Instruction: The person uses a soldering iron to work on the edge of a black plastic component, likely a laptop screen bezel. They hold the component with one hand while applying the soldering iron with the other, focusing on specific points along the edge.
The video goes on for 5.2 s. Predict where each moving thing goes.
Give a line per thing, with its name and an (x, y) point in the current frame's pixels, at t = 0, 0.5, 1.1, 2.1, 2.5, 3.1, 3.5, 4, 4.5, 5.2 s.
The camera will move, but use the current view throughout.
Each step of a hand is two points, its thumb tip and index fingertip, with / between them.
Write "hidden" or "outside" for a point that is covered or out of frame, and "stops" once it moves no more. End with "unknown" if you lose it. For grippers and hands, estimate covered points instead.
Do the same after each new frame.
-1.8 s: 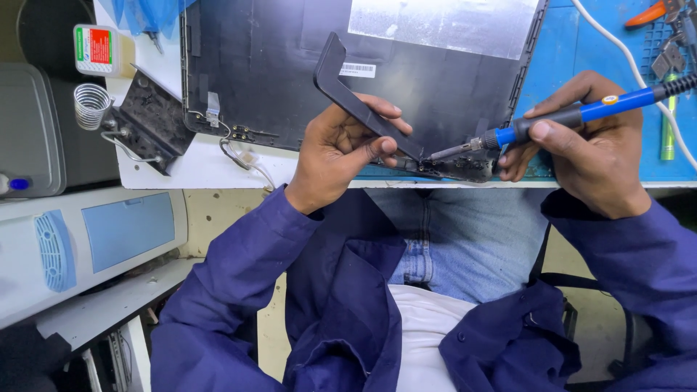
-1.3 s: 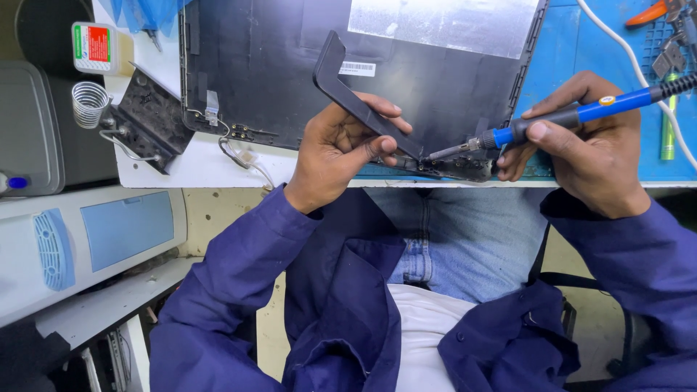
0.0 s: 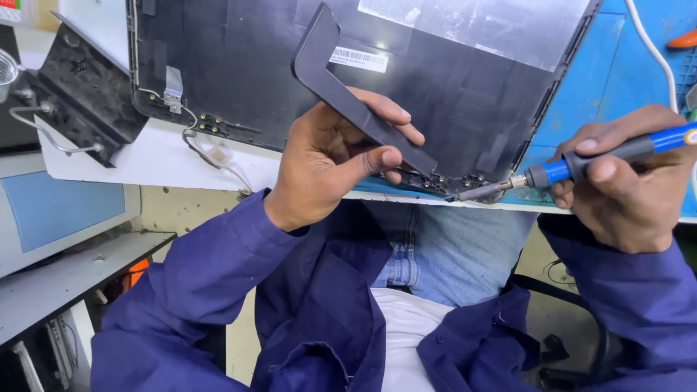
blue soldering iron: (610, 156) (585, 160) stops
right hand: (588, 167)/(585, 152) (559, 171)/(573, 151) (560, 175)/(568, 153) (557, 175)/(565, 153) (565, 169)/(573, 149) stops

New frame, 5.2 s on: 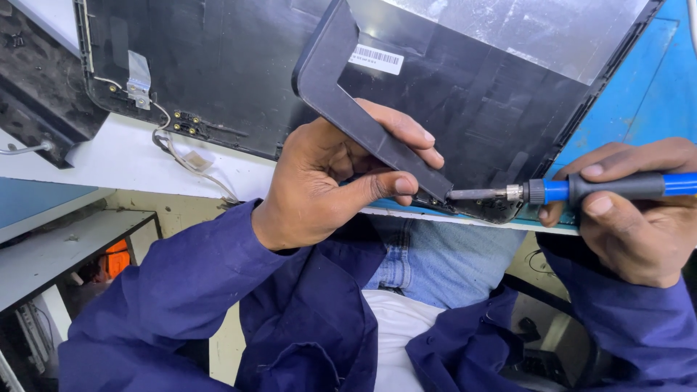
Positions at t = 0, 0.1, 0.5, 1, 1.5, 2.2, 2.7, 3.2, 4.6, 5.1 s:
blue soldering iron: (613, 188) (617, 188) (615, 190) (615, 192) (615, 190) (623, 182) (625, 180) (619, 183) stops
right hand: (587, 195)/(598, 173) (590, 194)/(601, 175) (588, 197)/(599, 176) (586, 197)/(597, 178) (588, 195)/(598, 176) (598, 188)/(607, 169) (604, 187)/(610, 162) (594, 191)/(601, 169) stops

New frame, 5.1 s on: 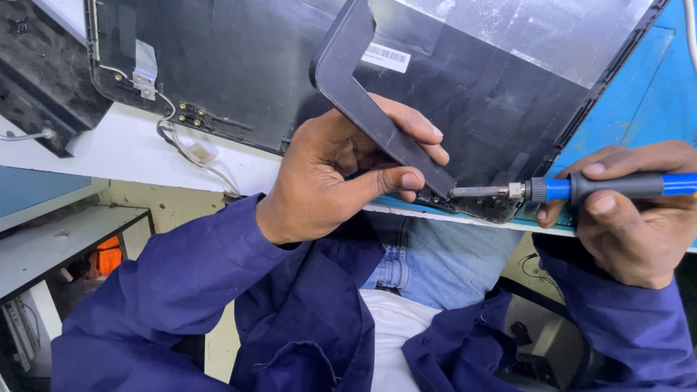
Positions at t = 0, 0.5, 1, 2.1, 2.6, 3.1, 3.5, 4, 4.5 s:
blue soldering iron: (614, 187) (615, 183) (627, 187) (615, 199) (626, 197) (616, 198) (610, 197) (629, 194) (621, 194)
right hand: (589, 196)/(596, 171) (593, 191)/(596, 171) (597, 196)/(614, 173) (596, 213)/(596, 201) (614, 208)/(607, 198) (597, 210)/(592, 198) (588, 209)/(586, 197) (616, 207)/(608, 188) (604, 203)/(597, 186)

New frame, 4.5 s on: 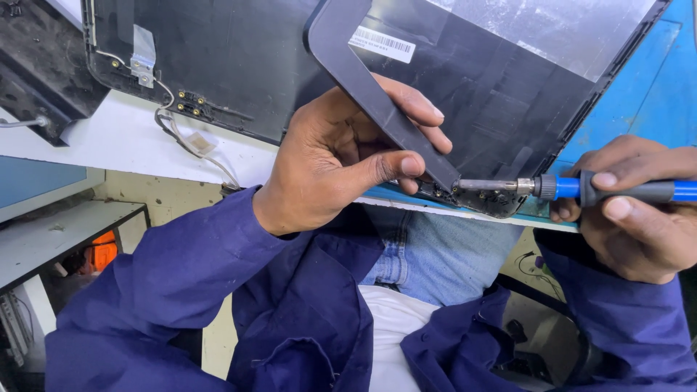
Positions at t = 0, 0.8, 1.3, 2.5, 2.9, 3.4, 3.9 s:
right hand: (608, 200)/(601, 183) (603, 204)/(596, 192) (599, 204)/(591, 190) (610, 189)/(603, 165) (604, 195)/(599, 166) (606, 193)/(599, 168) (610, 183)/(602, 163)

